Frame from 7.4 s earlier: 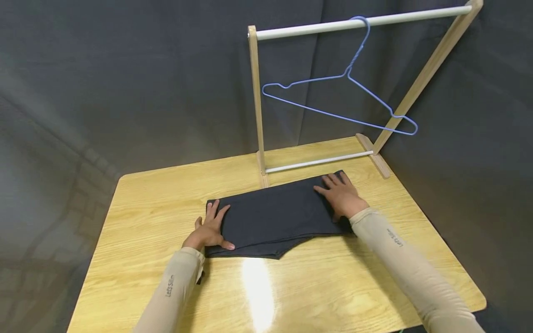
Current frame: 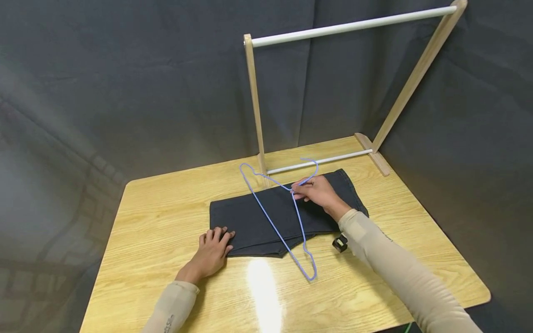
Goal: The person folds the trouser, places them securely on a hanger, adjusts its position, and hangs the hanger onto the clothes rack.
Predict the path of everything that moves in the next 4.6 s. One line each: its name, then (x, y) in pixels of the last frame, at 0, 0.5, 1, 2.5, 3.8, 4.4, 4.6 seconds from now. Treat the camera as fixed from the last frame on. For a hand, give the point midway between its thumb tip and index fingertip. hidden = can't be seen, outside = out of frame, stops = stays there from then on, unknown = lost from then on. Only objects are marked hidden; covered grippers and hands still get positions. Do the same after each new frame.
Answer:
dark folded trousers: (285, 214) (285, 214) (285, 214) (297, 204) (303, 202) stops
blue wire hanger: (288, 191) (277, 202) (269, 208) stops
left hand: (232, 245) (234, 242) (233, 241) (244, 213) (266, 224) (272, 224) (275, 224)
right hand: (295, 188) (284, 199) (277, 206) stops

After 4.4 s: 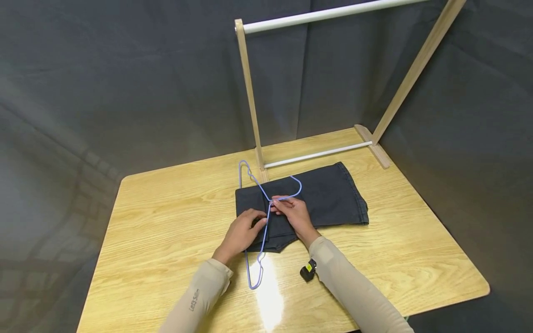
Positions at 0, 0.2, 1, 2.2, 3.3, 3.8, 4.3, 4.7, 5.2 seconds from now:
dark folded trousers: (301, 196) (301, 196) (301, 196) (296, 202) (296, 201) (288, 205) (281, 209) (276, 210) (281, 214)
blue wire hanger: (268, 203) (266, 203) (220, 206) (225, 220) (226, 220) (212, 225) (216, 229) stops
left hand: (269, 219) (272, 220) (226, 221) (231, 232) (233, 234) (217, 240) (223, 242) stops
right hand: (276, 200) (277, 199) (277, 201) (255, 215) (300, 212) (288, 219) (281, 222) (276, 217) (281, 200)

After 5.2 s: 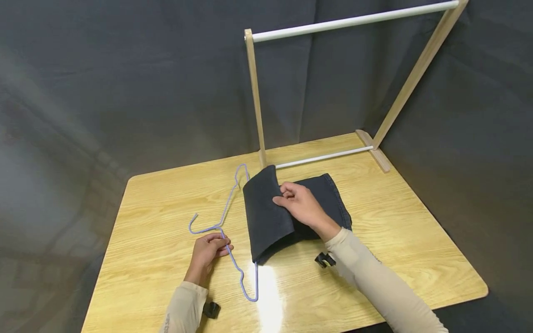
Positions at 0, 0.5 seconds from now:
right hand: (285, 200) (307, 212)

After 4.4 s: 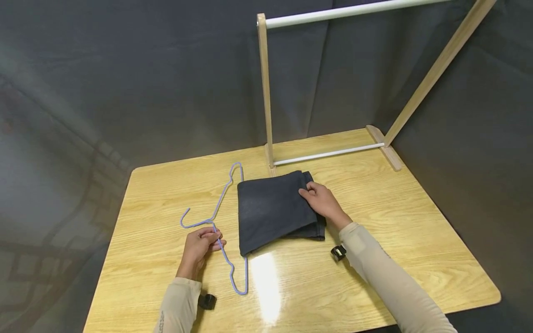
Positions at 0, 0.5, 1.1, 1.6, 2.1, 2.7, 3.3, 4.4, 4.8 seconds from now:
dark folded trousers: (276, 206) (282, 204) (293, 210) (294, 210) (293, 210) (293, 210) (292, 212) (288, 206) (288, 210)
blue wire hanger: (215, 222) (215, 221) (229, 219) (232, 218) (233, 216) (233, 216) (227, 223) stops
left hand: (221, 234) (222, 234) (235, 231) (238, 231) (245, 228) (253, 230) (234, 223) (265, 233) (263, 227)
right hand: (307, 194) (314, 189) (333, 203) (334, 199) (334, 218) (331, 223) (332, 224) (323, 205) (320, 198)

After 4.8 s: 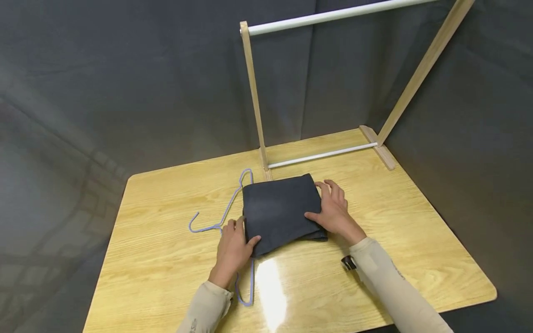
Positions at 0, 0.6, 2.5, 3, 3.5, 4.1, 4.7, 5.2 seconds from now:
left hand: (257, 230) (275, 229) (235, 205) (225, 209) (248, 210) (277, 223) stops
right hand: (312, 200) (295, 202) (293, 204) (294, 205) (294, 205) (289, 216) (269, 203) (281, 207)

